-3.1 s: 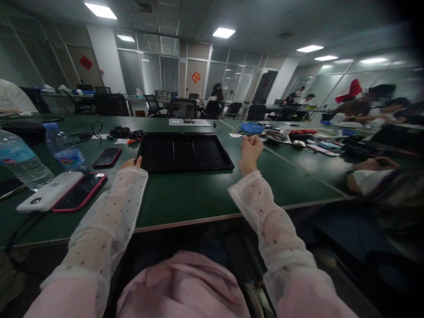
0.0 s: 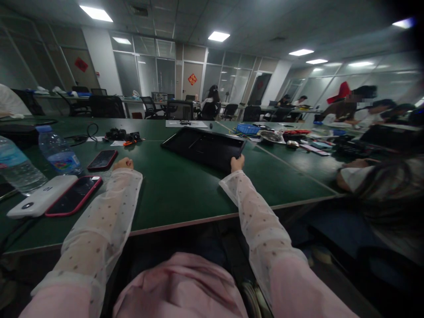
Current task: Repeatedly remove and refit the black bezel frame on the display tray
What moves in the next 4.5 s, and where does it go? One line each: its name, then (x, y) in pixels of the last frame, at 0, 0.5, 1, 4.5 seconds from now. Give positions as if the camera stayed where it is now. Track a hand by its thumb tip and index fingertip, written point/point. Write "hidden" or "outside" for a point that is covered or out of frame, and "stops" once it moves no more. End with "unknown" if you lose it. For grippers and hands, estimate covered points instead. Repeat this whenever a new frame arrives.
black plastic display tray: (204, 148) (261, 150) (264, 153) (264, 153)
black rectangular bezel frame: (204, 145) (261, 147) (269, 143) (180, 158)
right hand: (234, 158)/(238, 153) (268, 167)/(281, 165) (273, 161)/(292, 155) (224, 155)/(228, 160)

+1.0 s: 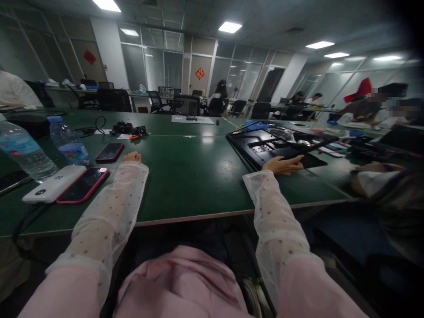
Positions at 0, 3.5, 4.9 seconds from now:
black rectangular bezel frame: (280, 141) (186, 154) (187, 152)
right hand: (283, 159)/(304, 154) (230, 152)/(235, 158) (234, 152)/(236, 155)

